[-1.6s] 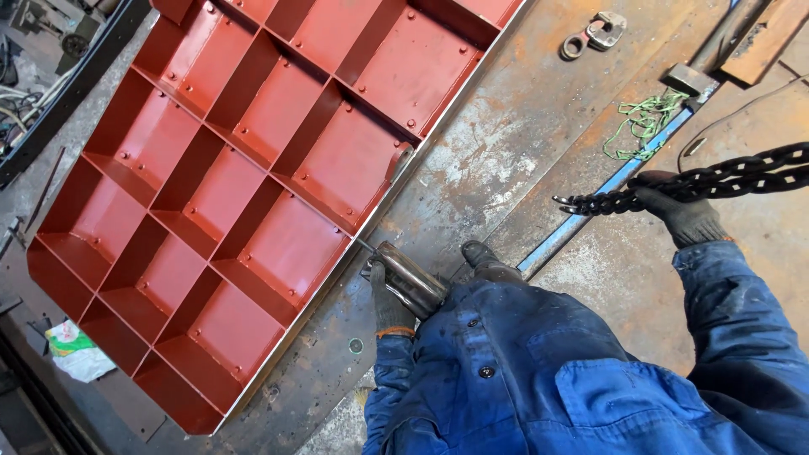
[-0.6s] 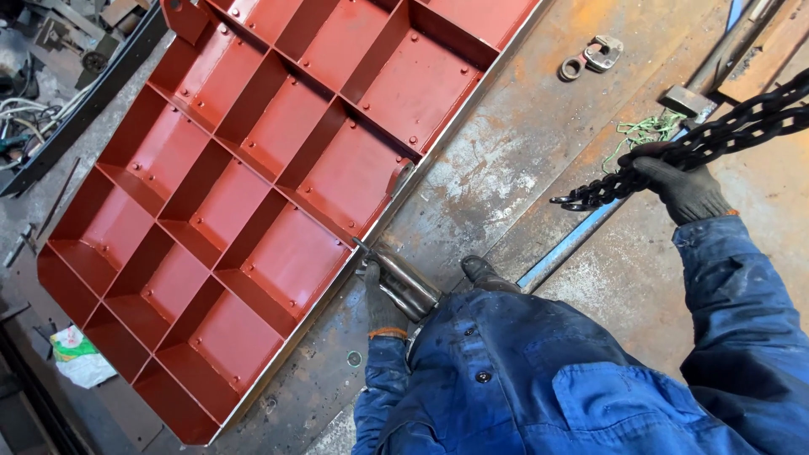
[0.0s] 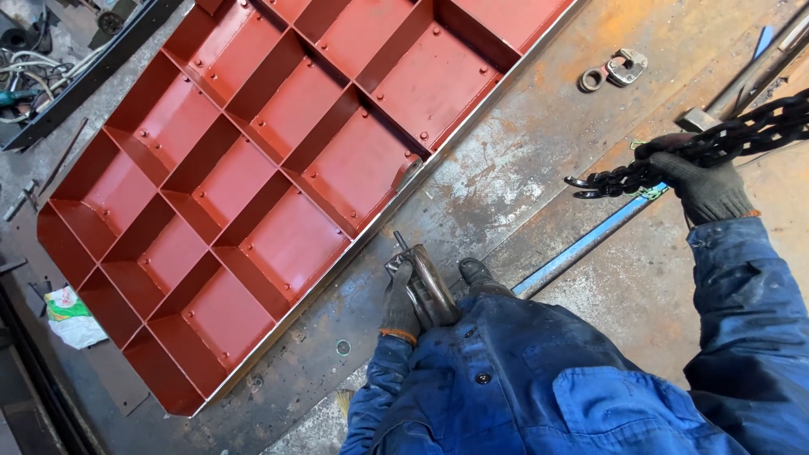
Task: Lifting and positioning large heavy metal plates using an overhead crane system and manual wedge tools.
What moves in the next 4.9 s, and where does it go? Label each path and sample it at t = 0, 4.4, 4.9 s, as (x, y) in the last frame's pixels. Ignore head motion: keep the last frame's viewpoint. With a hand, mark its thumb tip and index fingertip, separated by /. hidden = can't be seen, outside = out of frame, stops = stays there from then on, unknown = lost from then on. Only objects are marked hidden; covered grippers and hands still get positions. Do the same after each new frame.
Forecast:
plastic-wrapped crane remote control: (426, 286) outside outside
left hand: (404, 266)/(416, 264) outside outside

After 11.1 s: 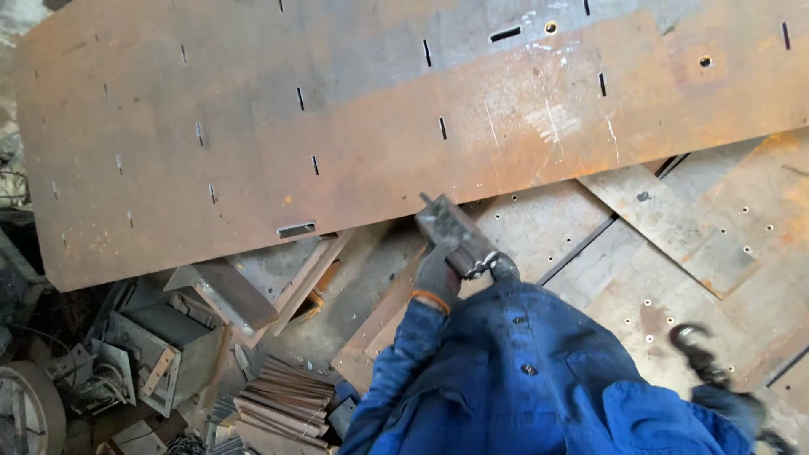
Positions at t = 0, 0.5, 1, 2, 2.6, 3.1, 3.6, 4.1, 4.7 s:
plastic-wrapped crane remote control: (455, 235) (402, 201) (352, 202) (323, 201) (322, 244) (324, 251) (341, 250) (346, 257) (335, 253)
lifting chain sling with hooks: hidden hidden hidden hidden (545, 321) (503, 283) (522, 273) (508, 244) (607, 180)
left hand: (449, 244)/(453, 229) (398, 215)/(401, 194) (351, 219)/(350, 192) (319, 208)/(324, 196) (314, 246)/(327, 235) (317, 252)/(323, 240) (335, 251)/(340, 241) (339, 256)/(341, 247) (328, 255)/(331, 244)

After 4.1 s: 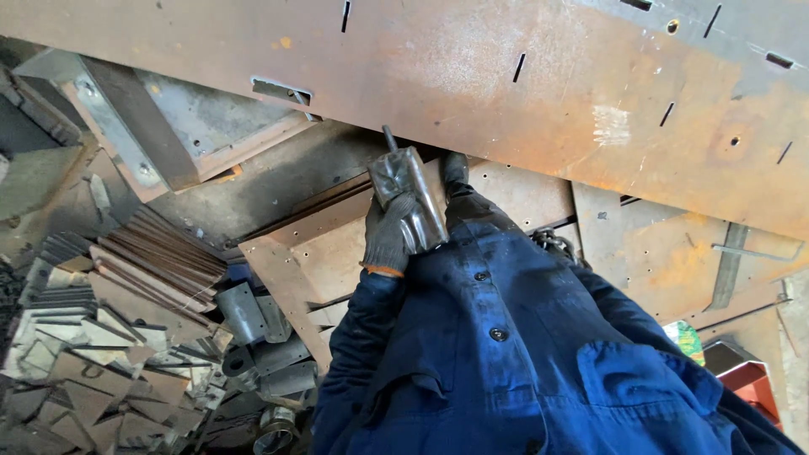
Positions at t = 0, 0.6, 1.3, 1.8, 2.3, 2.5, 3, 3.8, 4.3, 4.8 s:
plastic-wrapped crane remote control: (410, 200) (410, 197) (440, 168) (472, 160) (465, 185) (460, 193) (434, 192) (430, 162) (476, 33) outside
lifting chain sling with hooks: (552, 245) (636, 214) (655, 209) (678, 198) (678, 170) (682, 153) (606, 3) (656, 59) outside outside
left hand: (407, 199)/(401, 182) (407, 198)/(402, 179) (438, 186)/(432, 160) (470, 175)/(461, 149) (469, 200)/(453, 174) (464, 204)/(448, 179) (439, 205)/(423, 180) (417, 152)/(424, 153) (475, 16)/(465, 25) outside
right hand: (478, 166)/(466, 175) (536, 210)/(547, 207) (542, 189)/(552, 187) (568, 172)/(574, 171) (570, 155)/(574, 156) (575, 141)/(577, 143) (559, 128)/(560, 128) (570, 100)/(573, 96) unknown

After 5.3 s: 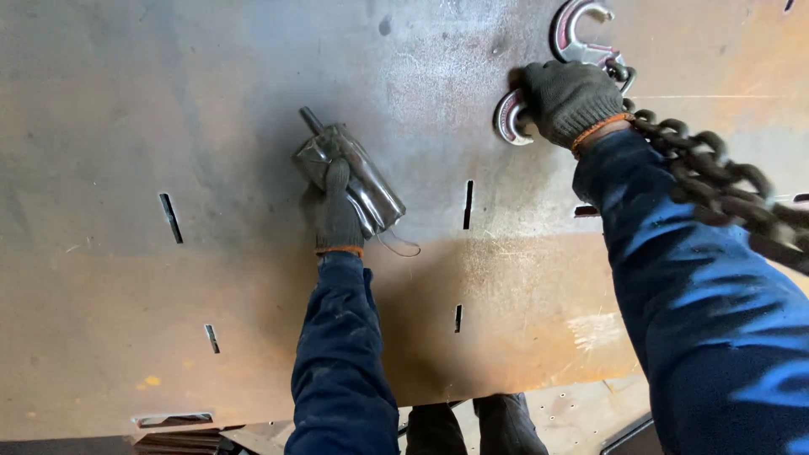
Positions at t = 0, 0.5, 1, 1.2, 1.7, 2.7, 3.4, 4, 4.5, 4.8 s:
plastic-wrapped crane remote control: (351, 179) (395, 31) (372, 2) (373, 5) (371, 11) outside outside (391, 44) (403, 285) (408, 394)
lifting chain sling with hooks: (664, 139) (669, 144) (660, 73) (669, 49) (612, 134) (600, 59) (568, 86) (562, 127) (665, 125) (608, 135)
left hand: (343, 164)/(339, 160) (391, 33)/(377, 41) outside outside outside outside outside (354, 80)/(353, 85) (400, 271)/(406, 265) (385, 393)/(392, 376)
right hand: (524, 122)/(520, 82) (527, 114)/(532, 96) (526, 26)/outside (519, 50)/(525, 15) (529, 49)/outside outside outside (519, 60)/(525, 28) (551, 127)/(545, 107) (515, 176)/(510, 159)

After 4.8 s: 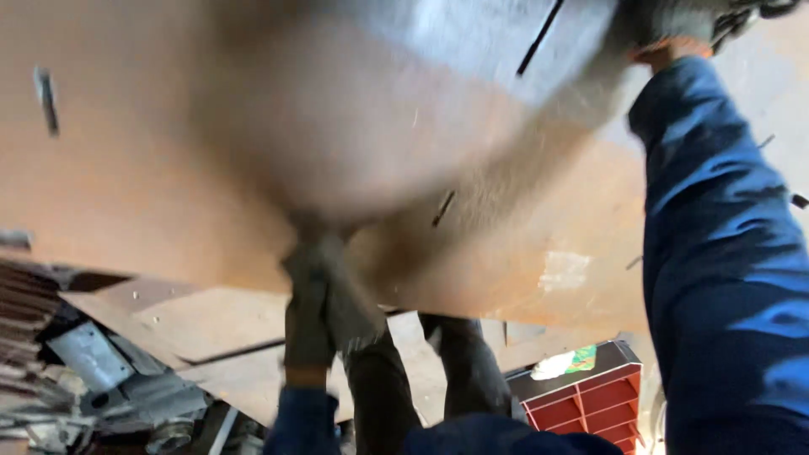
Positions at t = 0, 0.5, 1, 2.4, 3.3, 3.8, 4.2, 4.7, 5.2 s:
plastic-wrapped crane remote control: (341, 293) (382, 413) (350, 448) outside outside outside (339, 445) outside outside
lifting chain sling with hooks: (740, 19) (491, 197) (427, 291) (421, 362) (395, 441) outside (435, 364) (454, 325) (477, 343)
left hand: (315, 284)/(325, 269) (362, 408)/(374, 385) (334, 450)/(346, 425) outside/(351, 434) outside/(339, 454) outside/(333, 449) (320, 446)/(333, 439) outside/(312, 434) outside
right hand: (577, 54)/(588, 22) (540, 166)/(548, 144) (444, 253)/(438, 235) (417, 290)/(420, 264) (321, 281)/(314, 259) (330, 287)/(323, 269) (366, 263)/(362, 249) (416, 258)/(412, 247) (462, 378)/(472, 358)

